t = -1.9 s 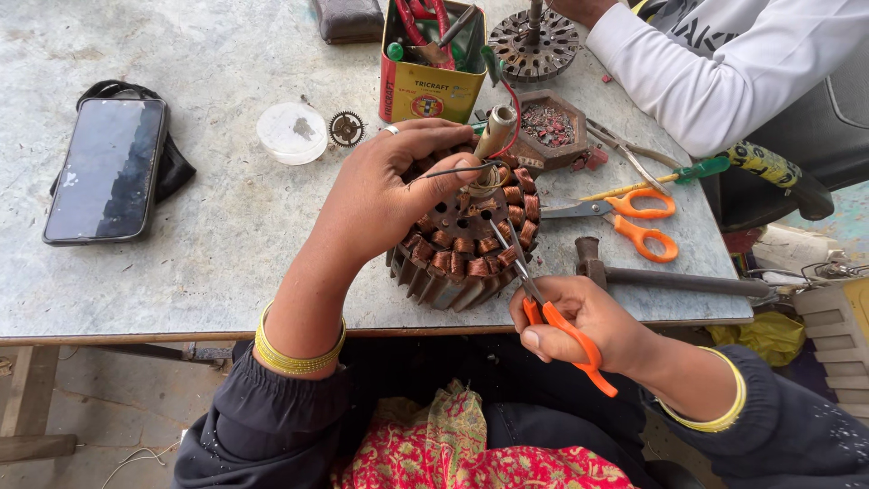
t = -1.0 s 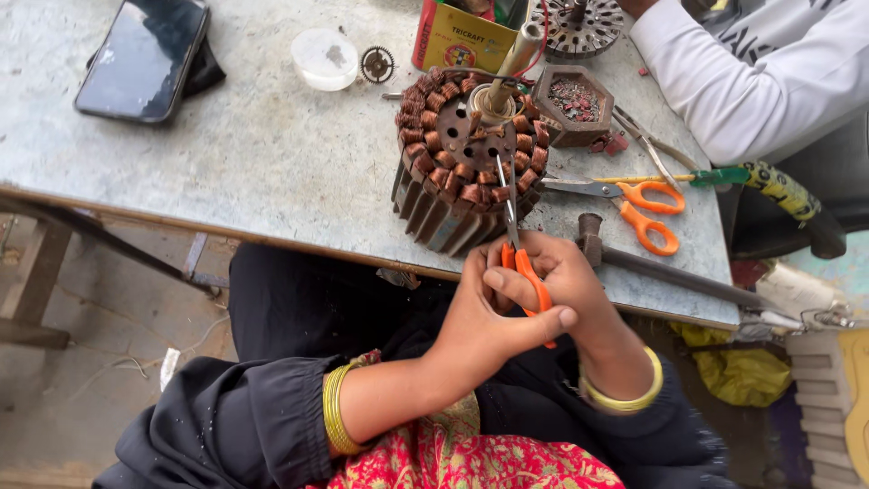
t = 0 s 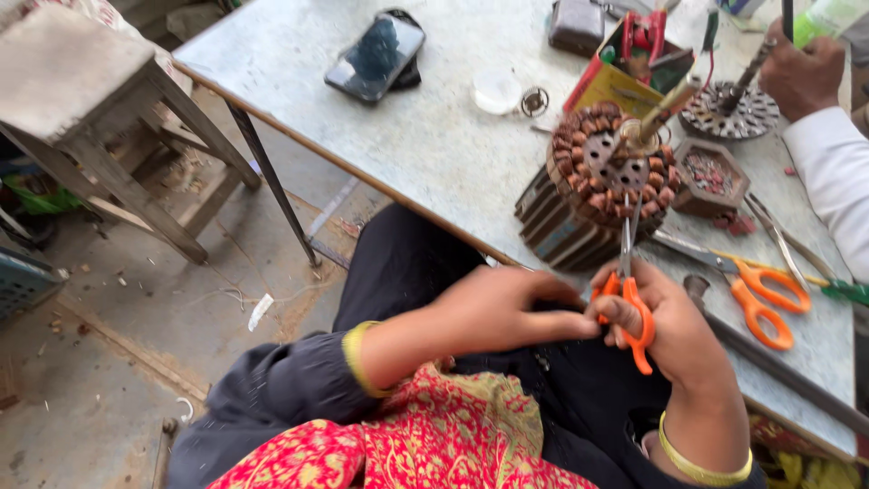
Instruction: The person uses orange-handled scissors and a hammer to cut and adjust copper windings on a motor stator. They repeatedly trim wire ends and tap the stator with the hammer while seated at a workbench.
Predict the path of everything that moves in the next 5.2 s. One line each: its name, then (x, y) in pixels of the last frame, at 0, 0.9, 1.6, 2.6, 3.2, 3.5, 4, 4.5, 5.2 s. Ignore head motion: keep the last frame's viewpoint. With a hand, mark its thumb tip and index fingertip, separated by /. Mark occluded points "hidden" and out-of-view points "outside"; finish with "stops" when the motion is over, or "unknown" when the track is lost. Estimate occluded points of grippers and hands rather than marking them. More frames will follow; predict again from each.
motor stator with copper windings: (614, 163) (614, 163) (614, 163) (614, 163) (634, 177) (636, 174) (651, 166) stops
black smartphone: (375, 57) (395, 43) (437, 34) (415, 68) stops
black face mask: (407, 71) (407, 71) outside (392, 41) stops
left hand: (581, 340)/(573, 306) (412, 72)/(352, 10) (423, 83)/outside (533, 190)/(522, 68) (612, 231)/(609, 100) (611, 230)/(609, 102) (625, 351)/(670, 302) (657, 340)/(711, 347) (642, 348)/(703, 359)
right hand: (602, 299)/(597, 285) (592, 311)/(591, 283) (584, 310)/(585, 282) (614, 324)/(595, 310) (622, 310)/(592, 294) (592, 305)/(589, 301) (603, 304)/(593, 297) (618, 306)/(610, 295) (622, 310)/(608, 286)

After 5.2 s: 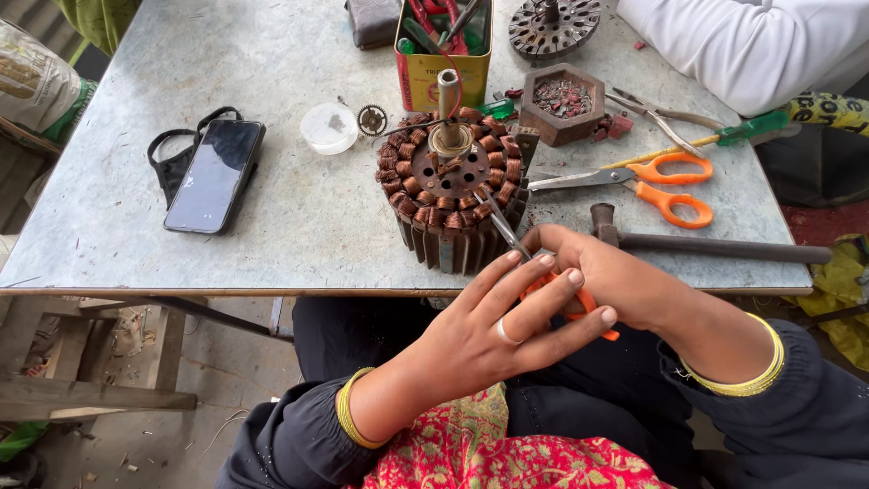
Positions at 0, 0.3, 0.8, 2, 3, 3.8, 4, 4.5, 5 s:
orange-handled scissors: (532, 269) (527, 274) (533, 265) (525, 295) (526, 284) (559, 295) (596, 299) (578, 296) (585, 297)
motor stator with copper windings: (449, 166) (449, 166) (449, 166) (449, 166) (449, 166) (446, 182) stops
left hand: (557, 330)/(603, 321) (558, 326)/(605, 316) (576, 309)/(618, 309) (565, 339)/(582, 336) (489, 272)/(372, 164) (477, 260)/(393, 173) (472, 262)/(391, 179) (471, 267)/(370, 169) (473, 267)/(369, 165)
right hand: (534, 290)/(514, 270) (527, 301)/(509, 277) (546, 297)/(528, 273) (615, 305)/(567, 276) (535, 318)/(509, 298) (583, 334)/(558, 322) (623, 340)/(579, 332) (609, 337)/(575, 328) (616, 334)/(575, 327)

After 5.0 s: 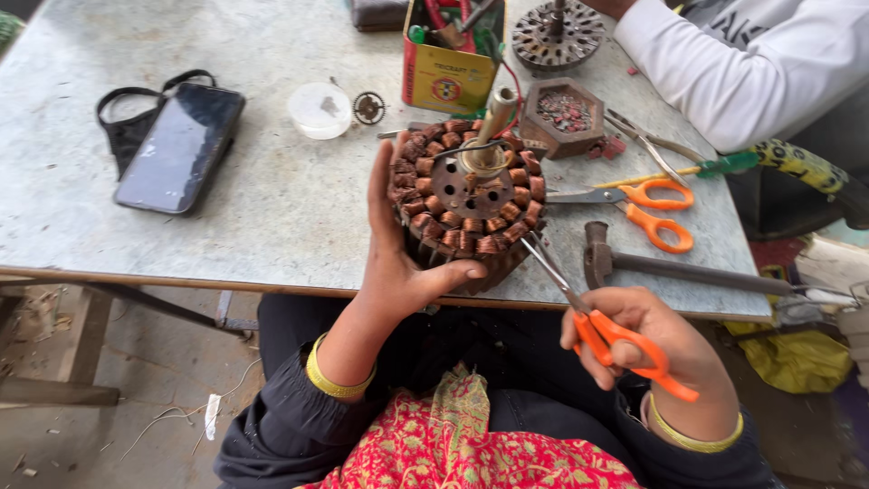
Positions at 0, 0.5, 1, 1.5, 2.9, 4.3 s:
orange-handled scissors: (588, 314) (566, 299) (543, 300) (562, 280) (558, 271) (597, 312)
motor stator with copper windings: (467, 185) (475, 186) (481, 187) (477, 188) (471, 186) (487, 186)
left hand: (484, 274)/(381, 151) (489, 275)/(394, 151) (492, 279)/(400, 151) (489, 279)/(402, 150) (484, 277)/(410, 149) (471, 266)/(398, 117)
right hand: (623, 356)/(570, 341) (586, 342)/(547, 320) (542, 345)/(515, 296) (589, 313)/(526, 302) (588, 313)/(529, 303) (623, 365)/(582, 350)

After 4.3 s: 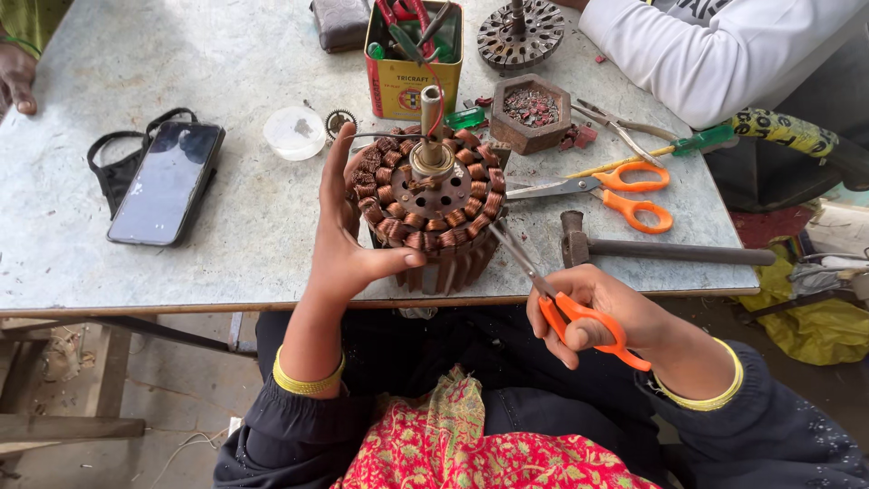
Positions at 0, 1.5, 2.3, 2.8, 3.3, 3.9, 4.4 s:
orange-handled scissors: (554, 296) (513, 271) (518, 299) (502, 305) (517, 309) (507, 305) (489, 301)
left hand: (423, 264)/(344, 130) (418, 266)/(363, 142) (414, 256)/(326, 140) (484, 269)/(468, 221) (475, 267)/(460, 223) (475, 267)/(461, 221) (479, 274)/(459, 224)
right hand: (577, 343)/(548, 335) (524, 320)/(498, 306) (527, 354)/(491, 325) (494, 363)/(486, 314) (518, 358)/(503, 330) (496, 353)/(491, 321) (457, 334)/(484, 298)

